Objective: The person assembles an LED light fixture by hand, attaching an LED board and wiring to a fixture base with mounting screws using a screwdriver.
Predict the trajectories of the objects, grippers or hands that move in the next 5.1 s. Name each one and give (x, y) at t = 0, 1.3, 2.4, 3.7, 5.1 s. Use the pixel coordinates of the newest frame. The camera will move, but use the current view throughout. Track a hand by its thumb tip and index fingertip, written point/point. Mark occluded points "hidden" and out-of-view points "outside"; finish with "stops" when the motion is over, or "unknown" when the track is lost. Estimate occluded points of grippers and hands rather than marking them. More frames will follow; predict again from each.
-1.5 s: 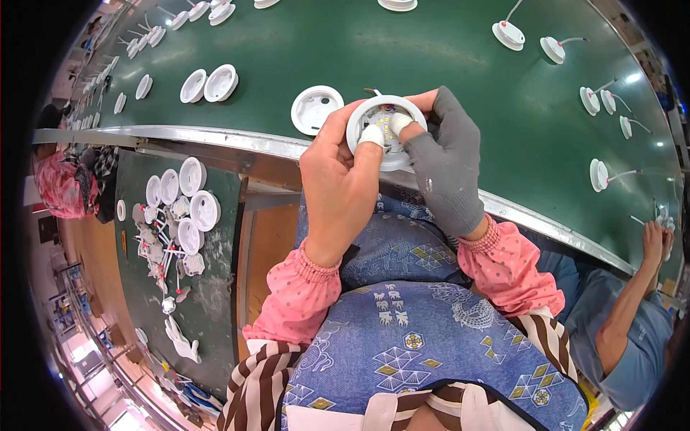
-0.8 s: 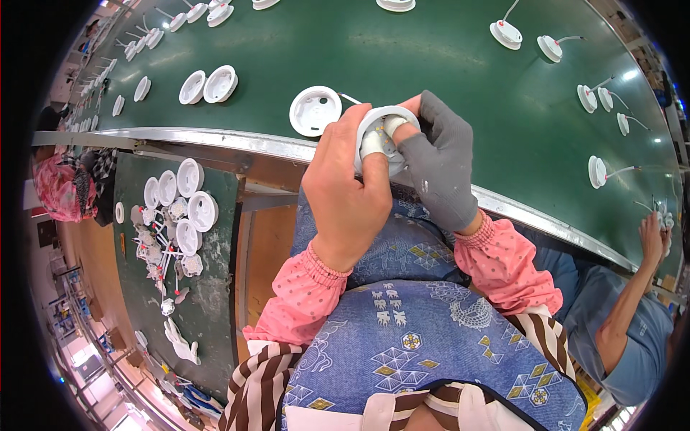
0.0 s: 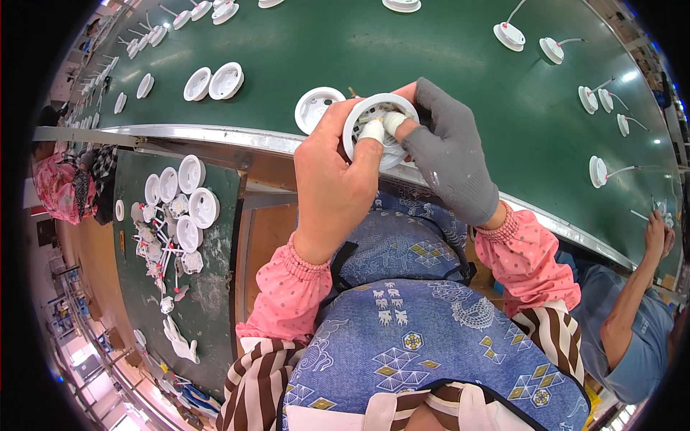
white round light housing with LED board and cable: (381, 130) (376, 123) (421, 130) (584, 137) (584, 137)
left hand: (368, 139)/(372, 110) (358, 132)/(364, 98) (393, 141)/(414, 92) (169, 226)/(164, 217) (314, 215)/(321, 207)
right hand: (396, 122)/(389, 110) (386, 119)/(387, 103) (429, 139)/(424, 118) (276, 216)/(250, 206) (362, 197)/(337, 184)

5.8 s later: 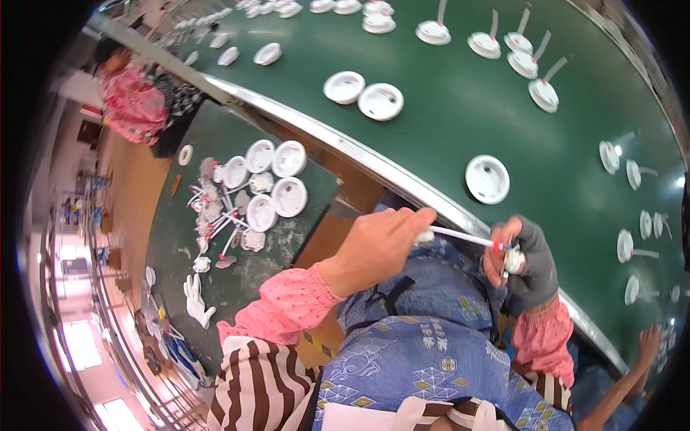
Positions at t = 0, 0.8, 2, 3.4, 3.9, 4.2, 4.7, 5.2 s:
white round light housing: (487, 179) (501, 183) (491, 186) (534, 227) (529, 244) (515, 250) (502, 253) (490, 243)
LED board with white cable: (511, 261) (584, 260) (523, 255) (512, 225) (506, 238) (508, 243) (517, 261) (499, 248)
left hand: (407, 233)/(430, 215) (456, 190)/(504, 169) (458, 211)/(476, 164) (480, 244)/(510, 180) (451, 227)/(498, 181) (459, 236)/(495, 207) (464, 260)/(479, 262) (440, 242)/(471, 245)
right hand: (520, 260)/(504, 248) (588, 267)/(581, 247) (519, 258)/(521, 246) (516, 241)/(517, 215) (510, 261)/(522, 227) (492, 269)/(505, 218) (501, 285)/(499, 227) (491, 274)/(482, 222)

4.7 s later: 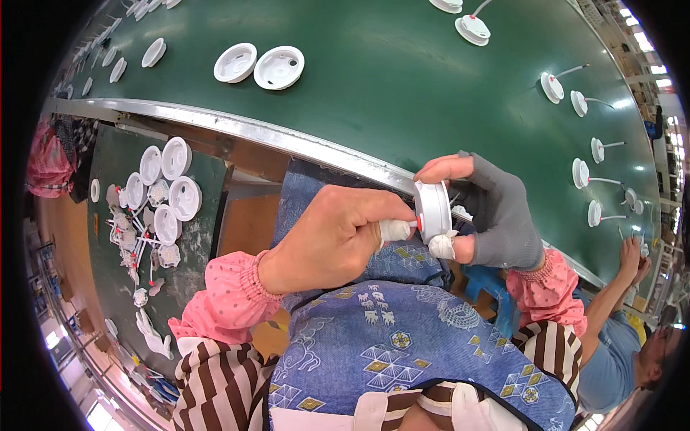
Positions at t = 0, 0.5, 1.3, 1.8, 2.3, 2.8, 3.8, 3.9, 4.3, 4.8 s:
white round light housing: (432, 210) (415, 204) (378, 174) (367, 163) (362, 161) (366, 161) (370, 164) (366, 164) (362, 165) (360, 146)
LED board with white cable: (457, 212) (430, 201) (385, 182) (371, 171) (360, 159) (364, 160) (368, 166) (364, 165) (362, 165) (359, 144)
left hand: (390, 223)/(409, 221) (356, 207)/(394, 203) (355, 209)/(359, 149) (349, 198)/(335, 139) (352, 175)/(341, 136) (351, 164)/(344, 139) (346, 165)/(359, 130) (348, 166)/(357, 134) (347, 156)/(357, 132) (345, 149)/(349, 123)
right hand: (443, 245)/(425, 175) (426, 234)/(403, 172) (389, 203)/(367, 131) (404, 185)/(398, 155) (392, 158)/(391, 146) (394, 153)/(392, 126) (384, 151)/(378, 135) (382, 152)/(377, 137) (381, 153)/(373, 135) (383, 139)/(376, 120)

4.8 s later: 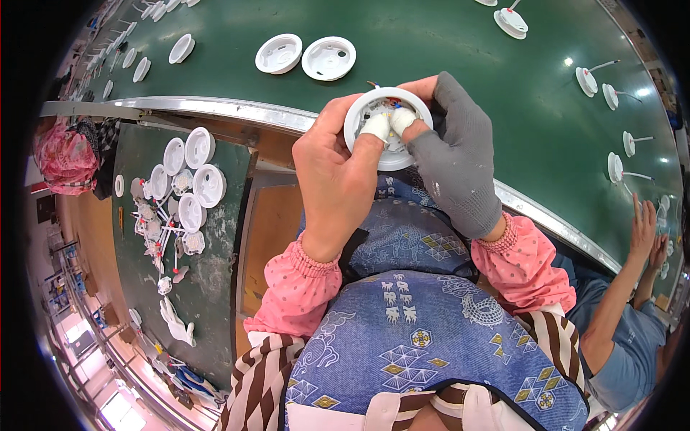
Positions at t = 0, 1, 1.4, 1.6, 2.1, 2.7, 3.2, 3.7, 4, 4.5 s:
white round light housing: (388, 128) (386, 135) (388, 138) (387, 140) (390, 122) (400, 123) (466, 122) (560, 120) (558, 127) (564, 131)
LED board with white cable: (387, 126) (387, 132) (388, 138) (387, 137) (388, 120) (402, 122) (459, 125) hidden hidden hidden
LED board with white cable: hidden hidden hidden hidden hidden hidden hidden (188, 182) (188, 181) (143, 193)
left hand: (373, 132)/(376, 105) (368, 132)/(374, 99) (368, 137)/(375, 103) (369, 136)/(373, 104) (368, 136)/(367, 102) (381, 122)/(387, 105) (439, 126)/(444, 102) (173, 244)/(169, 230) (177, 202)/(176, 186) (147, 212)/(139, 205)
right hand: (412, 121)/(404, 102) (407, 123)/(392, 102) (407, 128)/(391, 105) (408, 134)/(389, 108) (410, 126)/(398, 97) (418, 126)/(411, 104) (477, 136)/(469, 105) (563, 138)/(565, 113) (561, 143)/(557, 120) (291, 199)/(256, 183)

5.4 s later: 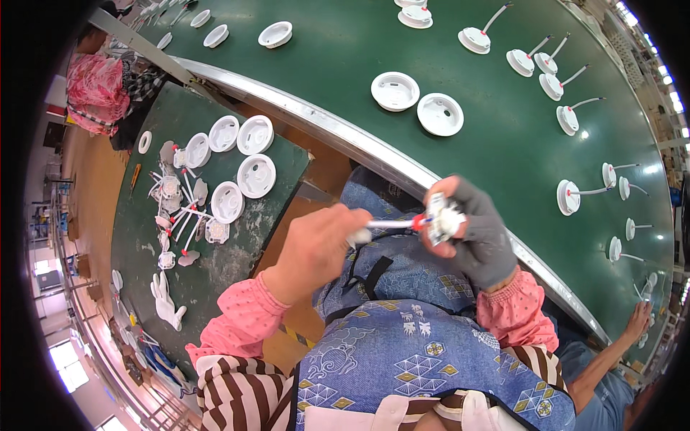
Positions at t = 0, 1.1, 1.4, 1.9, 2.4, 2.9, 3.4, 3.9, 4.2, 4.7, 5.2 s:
white round light housing: (440, 114) (456, 149) (460, 156) (476, 165) (486, 168) (518, 185) (521, 200) (507, 207) (504, 216) (491, 231) (476, 223)
LED board with white cable: (442, 219) (558, 207) (531, 198) (542, 214) (527, 217) (509, 193) (513, 209) (496, 210) (508, 215) hidden hidden
left hand: (352, 232)/(362, 221) (441, 179)/(443, 117) (437, 179)/(452, 128) (463, 193)/(466, 138) (463, 197)/(484, 142) (490, 212)/(524, 153) (472, 217)/(519, 159) (464, 206)/(489, 170) (463, 218)/(481, 207) (456, 238)/(472, 234) (435, 221)/(459, 223)
right hand: (451, 228)/(425, 203) (567, 215)/(567, 187) (542, 201)/(539, 179) (550, 216)/(552, 196) (535, 219)/(532, 199) (520, 213)/(524, 183) (501, 231)/(506, 215) (506, 242)/(514, 204) (488, 241)/(503, 189) (488, 267)/(482, 206) (471, 248)/(470, 196)

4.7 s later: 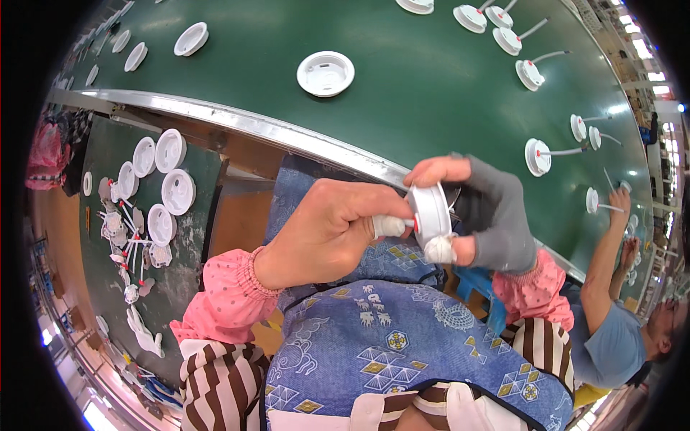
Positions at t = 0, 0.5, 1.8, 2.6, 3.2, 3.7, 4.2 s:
white round light housing: (429, 213) (414, 204) (397, 195) (368, 174) (365, 163) (361, 163) (358, 174)
LED board with white cable: hidden hidden (418, 186) (369, 174) (366, 163) (360, 162) (357, 171)
left hand: (390, 225)/(410, 217) (366, 206)/(394, 204) (348, 202)/(376, 193) (358, 209)/(342, 145) (359, 187)/(339, 140) (345, 174)/(336, 142) (344, 178)/(341, 145)
right hand: (434, 255)/(417, 182) (411, 235)/(402, 170) (403, 226)/(395, 161) (409, 191)/(396, 150) (394, 162)/(401, 154) (395, 160)/(397, 134) (381, 167)/(370, 144)

